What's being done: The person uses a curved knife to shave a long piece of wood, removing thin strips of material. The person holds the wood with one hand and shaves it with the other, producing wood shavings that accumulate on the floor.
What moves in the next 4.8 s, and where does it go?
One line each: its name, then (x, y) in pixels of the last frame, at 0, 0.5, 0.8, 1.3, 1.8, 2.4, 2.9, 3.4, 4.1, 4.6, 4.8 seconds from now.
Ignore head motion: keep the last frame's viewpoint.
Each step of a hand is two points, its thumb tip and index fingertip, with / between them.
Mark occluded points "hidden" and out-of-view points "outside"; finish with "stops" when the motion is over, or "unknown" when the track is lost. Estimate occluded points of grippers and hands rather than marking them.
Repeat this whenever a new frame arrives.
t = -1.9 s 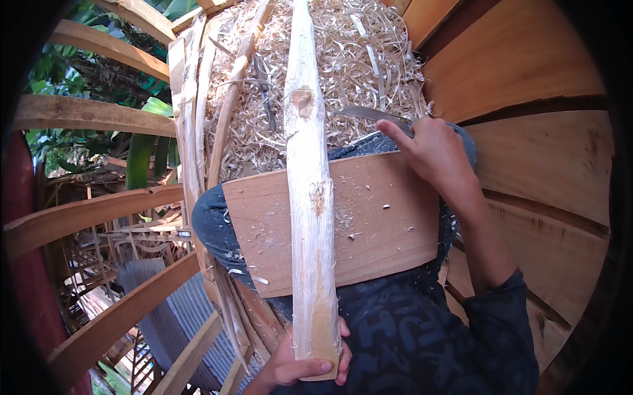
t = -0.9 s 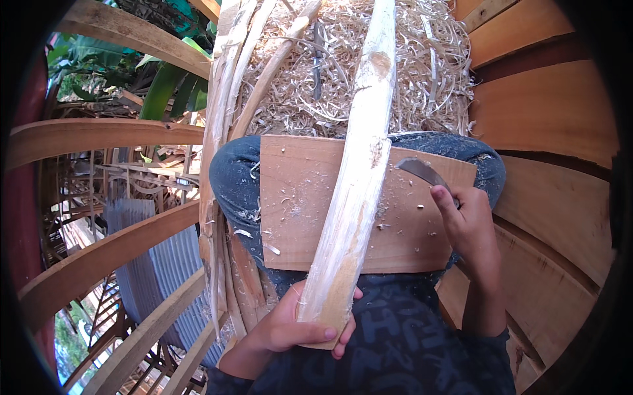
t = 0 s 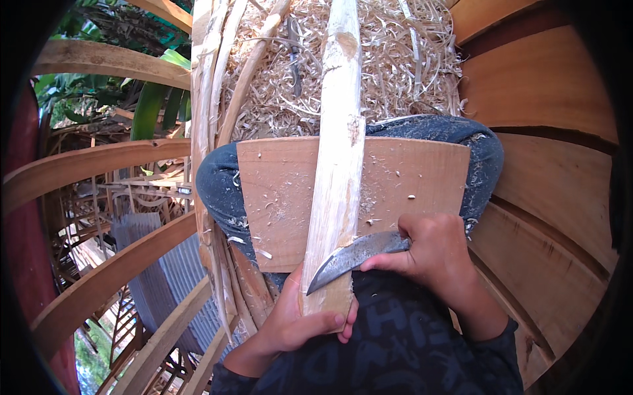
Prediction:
long pale piece of wood: (341, 140) (338, 139) (338, 138) (332, 136) (341, 135) (340, 131) (342, 129) (346, 128) (354, 127) (333, 128) (331, 126)
curved knife with dark handle: (374, 245) (376, 234) (381, 227) (403, 209) (375, 243) (372, 231) (368, 232) (365, 226) (363, 222) (362, 219) (401, 200)
left hand: (346, 317)/(347, 267) (340, 313)/(343, 262) (337, 313)/(342, 259) (326, 314)/(338, 259) (341, 305)/(344, 251) (340, 296)/(345, 243) (342, 292)/(350, 249) (349, 291)/(352, 246) (359, 287)/(359, 243) (328, 293)/(337, 244) (325, 294)/(336, 245)
right hand: (361, 272)/(415, 245) (362, 259)/(417, 234) (365, 249)/(422, 232) (391, 231)/(429, 238) (364, 261)/(416, 250) (364, 249)/(417, 238) (360, 248)/(412, 246) (353, 244)/(409, 241) (356, 236)/(407, 237) (373, 234)/(406, 233) (405, 215)/(431, 223)

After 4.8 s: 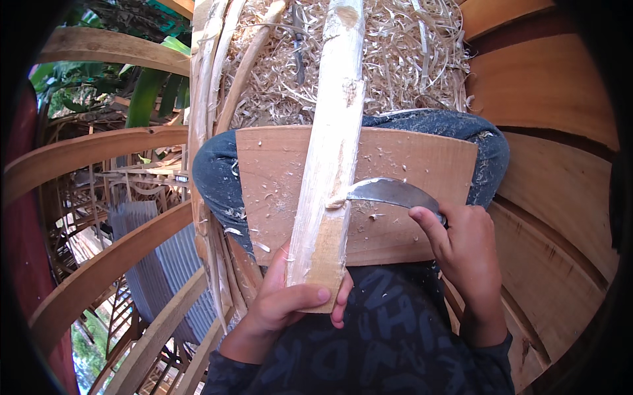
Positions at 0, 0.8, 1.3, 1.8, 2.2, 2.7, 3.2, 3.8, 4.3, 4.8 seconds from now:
long pale piece of wood: (338, 115) (356, 120) (359, 118) (363, 117) (365, 118) (370, 116) (371, 115) (364, 113) (361, 114) (380, 114)
curved knife with dark handle: (408, 195) (383, 215) (372, 239) (385, 212) (398, 211) (385, 207) (379, 198) (367, 197) (398, 195) (394, 192)
left hand: (327, 292)/(339, 239) (353, 291)/(356, 238) (354, 298)/(363, 248) (363, 288)/(365, 234) (367, 286)/(367, 235) (372, 285)/(374, 235) (375, 282)/(374, 230) (365, 287)/(365, 231) (363, 281)/(363, 230) (386, 273)/(384, 231)
right hand: (411, 210)/(436, 220) (383, 232)/(423, 242) (375, 251)/(414, 253) (387, 227)/(429, 229) (398, 227)/(431, 241) (388, 225)/(424, 236) (384, 216)/(424, 228) (376, 211)/(418, 222) (400, 208)/(437, 225) (399, 207)/(433, 234)

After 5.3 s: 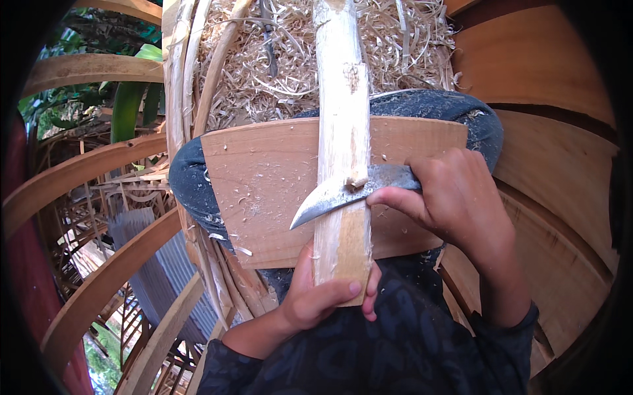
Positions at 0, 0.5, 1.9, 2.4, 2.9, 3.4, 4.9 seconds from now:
long pale piece of wood: (343, 102) (319, 111) (308, 129) (315, 130) (312, 133) (305, 126) (300, 126)
curved knife with dark handle: (374, 182) (348, 219) (324, 225) (328, 259) (329, 259) (406, 170) (437, 125)
left hand: (361, 285)/(367, 237) (328, 303)/(336, 245) (306, 313)/(320, 261) (311, 316)/(322, 265) (308, 315)/(320, 263) (300, 319)/(318, 260) (297, 320)/(320, 259)
right hand: (375, 199)/(433, 193) (393, 264)/(389, 242) (367, 262)/(362, 237) (373, 278)/(362, 264) (377, 280)/(364, 266) (406, 249)/(399, 230) (423, 206)/(423, 187)

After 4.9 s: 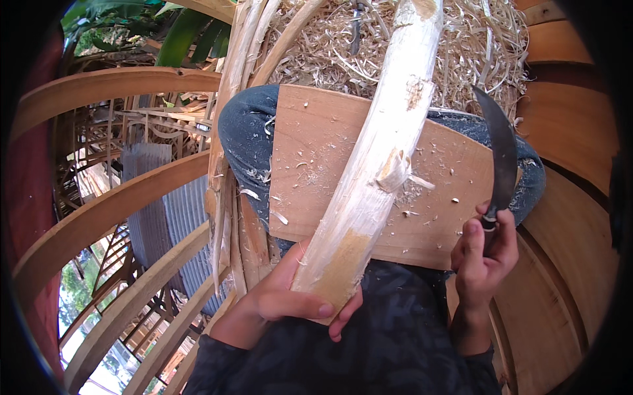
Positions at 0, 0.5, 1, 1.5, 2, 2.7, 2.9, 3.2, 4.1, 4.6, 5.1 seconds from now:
long pale piece of wood: (396, 115) (396, 115) (404, 122) (406, 126) (424, 132) (426, 142) (414, 140) (410, 130) (379, 144) (392, 145) (395, 146)
curved knife with dark handle: (504, 163) (529, 152) (484, 175) (402, 214) (391, 250) (448, 195) (489, 152) (415, 200) (396, 193) (373, 221) (438, 170)
left hand: (335, 309)/(365, 251) (332, 315)/(362, 253) (349, 311)/(367, 244) (365, 301)/(375, 232) (375, 306)/(388, 241) (380, 321)/(390, 258) (372, 324)/(385, 258) (360, 317)/(376, 254) (324, 332)/(344, 276) (328, 328)/(350, 267) (326, 336)/(352, 270)
right hand: (469, 230)/(473, 213) (501, 210)/(499, 199) (471, 230)/(463, 228) (410, 241)/(434, 243) (411, 252)/(441, 256) (445, 219)/(464, 231) (484, 184)/(490, 210) (444, 205)/(459, 216) (415, 207)/(443, 221) (385, 239)/(421, 247) (428, 201)/(453, 224)

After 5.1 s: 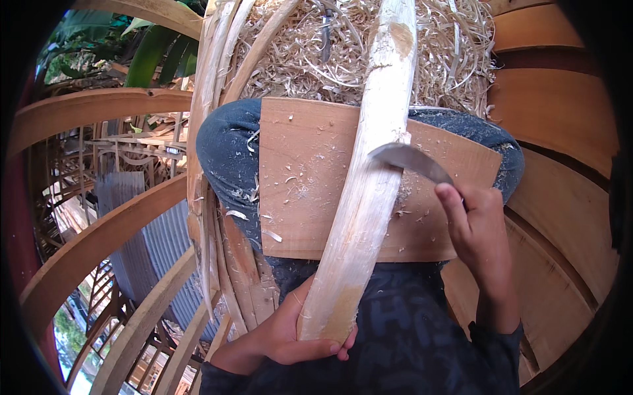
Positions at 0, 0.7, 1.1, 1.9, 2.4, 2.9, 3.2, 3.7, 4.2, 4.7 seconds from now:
curved knife with dark handle: (425, 167) (455, 150) (398, 200) (381, 217) (385, 230) (393, 212) (409, 175) (427, 153) (417, 150) (412, 142)
left hand: (341, 347)/(353, 278) (333, 360)/(352, 286) (341, 351)/(353, 279) (348, 343)/(354, 272) unknown
right hand: (421, 198)/(446, 216) (462, 173)/(468, 196) (411, 228)/(442, 233) (408, 210)/(438, 222) (412, 210)/(437, 222) (410, 214)/(435, 222) (410, 204)/(440, 214) (422, 191)/(443, 208) (420, 182)/(439, 200) (417, 179)/(434, 190)

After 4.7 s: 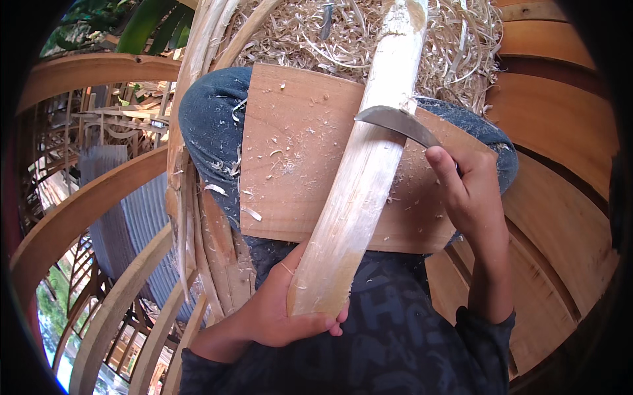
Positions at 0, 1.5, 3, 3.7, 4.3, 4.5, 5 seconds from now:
long pale piece of wood: (382, 122) (387, 121) (373, 135) (357, 118) (366, 120) (369, 114) (360, 113)
curved knife with dark handle: (411, 128) (372, 171) (408, 130) (399, 105) (397, 104) (408, 89) (398, 97)
left hand: (340, 329)/(341, 254) (336, 333)/(343, 254) (327, 344)/(339, 268) (309, 350)/(318, 279) (300, 357)/(320, 286) (298, 350)/(319, 271) (274, 341)/(306, 273)
right hand: (414, 166)/(428, 181) (407, 170)/(432, 191) (426, 157)/(445, 184) (403, 147)/(425, 168) (410, 130)/(437, 154) (424, 103)/(449, 129) (420, 116)/(444, 132)

